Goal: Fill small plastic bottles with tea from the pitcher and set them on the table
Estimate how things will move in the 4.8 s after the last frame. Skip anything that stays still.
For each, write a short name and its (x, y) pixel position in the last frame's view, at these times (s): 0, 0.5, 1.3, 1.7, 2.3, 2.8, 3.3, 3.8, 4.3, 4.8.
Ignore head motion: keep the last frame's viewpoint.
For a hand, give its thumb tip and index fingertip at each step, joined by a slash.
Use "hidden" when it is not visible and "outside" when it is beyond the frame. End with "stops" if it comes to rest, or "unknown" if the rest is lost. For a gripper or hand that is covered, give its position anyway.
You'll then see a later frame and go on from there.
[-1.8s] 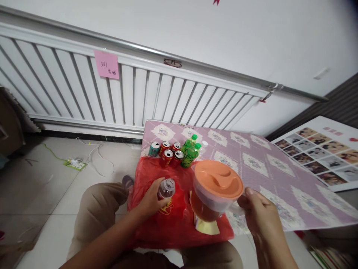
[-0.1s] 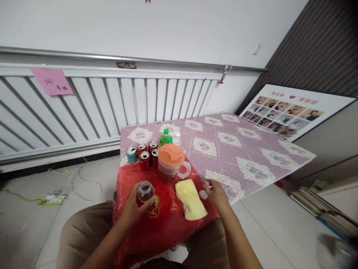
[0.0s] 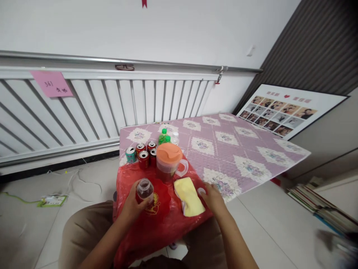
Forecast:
white bottle cap: (201, 192) (185, 188) (145, 179) (145, 181) (145, 181) (145, 180) (145, 176) (144, 181) (148, 178) (145, 180)
right hand: (202, 190)/(201, 183) (201, 193)/(199, 191) (143, 185)/(135, 176) (145, 186)/(134, 181) (144, 186)/(134, 185) (142, 187)/(134, 175) (142, 182)/(135, 175) (141, 186)/(132, 187) (140, 183)/(145, 180) (141, 186)/(140, 179)

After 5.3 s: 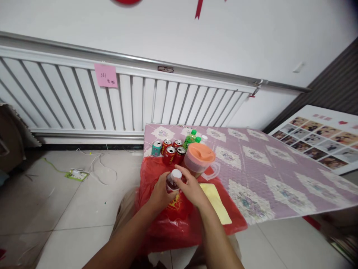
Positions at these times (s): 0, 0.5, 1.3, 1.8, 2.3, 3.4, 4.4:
small clear plastic bottle: (173, 184) (173, 185) (174, 185) (172, 183) hidden (179, 192) (174, 190)
white bottle cap: (177, 174) (177, 175) (178, 175) (171, 166) hidden (177, 175) (175, 180)
yellow cloth: (215, 203) (215, 203) (215, 203) (215, 203) (212, 199) (193, 200) (191, 202)
right hand: (174, 178)/(175, 165) (173, 177)/(176, 167) (175, 177)/(177, 168) (197, 196)/(196, 188) (207, 204)/(210, 194) (198, 199)/(192, 188) (197, 206)/(194, 193)

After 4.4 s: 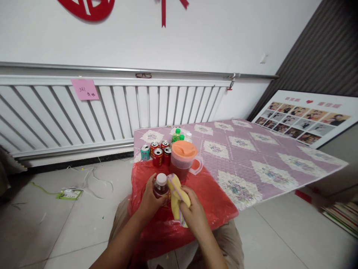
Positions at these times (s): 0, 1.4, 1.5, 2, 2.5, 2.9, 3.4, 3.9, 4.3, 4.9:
small clear plastic bottle: (161, 189) (162, 187) (162, 187) (162, 187) (161, 186) (157, 187) (158, 185) stops
yellow cloth: (178, 197) (177, 189) (176, 189) (180, 191) (177, 194) (161, 175) (172, 195) (164, 191) (184, 196) (159, 177)
right hand: (182, 200)/(178, 188) (179, 191)/(181, 180) (177, 190)/(178, 179) (182, 191)/(182, 182) (179, 193)/(179, 185) (169, 186)/(160, 172) (178, 206)/(170, 193) (171, 206)/(161, 191) (189, 201)/(184, 187) (166, 189)/(155, 180)

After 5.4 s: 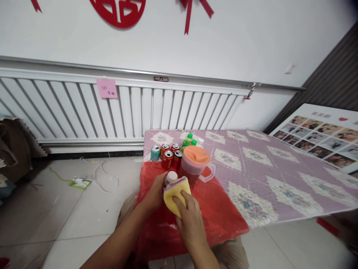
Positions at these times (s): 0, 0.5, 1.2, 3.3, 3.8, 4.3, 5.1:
yellow cloth: (177, 197) (182, 192) (178, 197) (177, 201) (175, 194) (178, 182) (179, 191)
right hand: (184, 212)/(174, 197) (185, 194)/(187, 180) (180, 196)/(183, 184) (179, 205)/(179, 189) (179, 212)/(172, 194) (187, 197)/(179, 178) (186, 197)/(183, 180)

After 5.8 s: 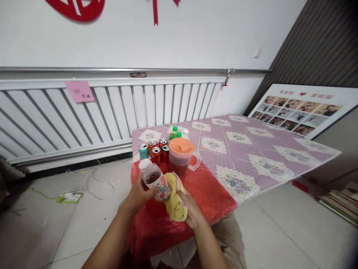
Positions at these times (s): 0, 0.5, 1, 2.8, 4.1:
small clear plastic bottle: (155, 181) (155, 177) (168, 188) (216, 146) (216, 146)
white bottle cap: (145, 165) (148, 166) (166, 173) (220, 137) (220, 136)
yellow cloth: (176, 198) (186, 212) (192, 194) (199, 195) (199, 195)
left hand: (159, 187)/(153, 169) (160, 183)/(151, 168) (171, 193)/(164, 174) (148, 173)/(147, 174) (151, 170)/(150, 172)
right hand: (175, 190)/(171, 184) (191, 204)/(185, 196) (192, 202)/(192, 184) (209, 151)/(214, 150) unknown

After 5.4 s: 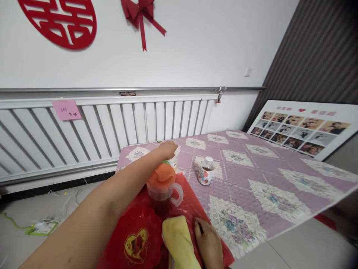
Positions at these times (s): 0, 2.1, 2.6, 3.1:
small clear plastic bottle: (173, 161) (130, 233) (136, 235) (137, 235)
left hand: (175, 155)/(177, 149) (124, 236)/(129, 211) (135, 240)/(133, 213) (139, 242)/(141, 221)
right hand: (197, 222)/(193, 218) (163, 233)/(165, 220) (129, 234)/(131, 220) (129, 232)/(137, 220)

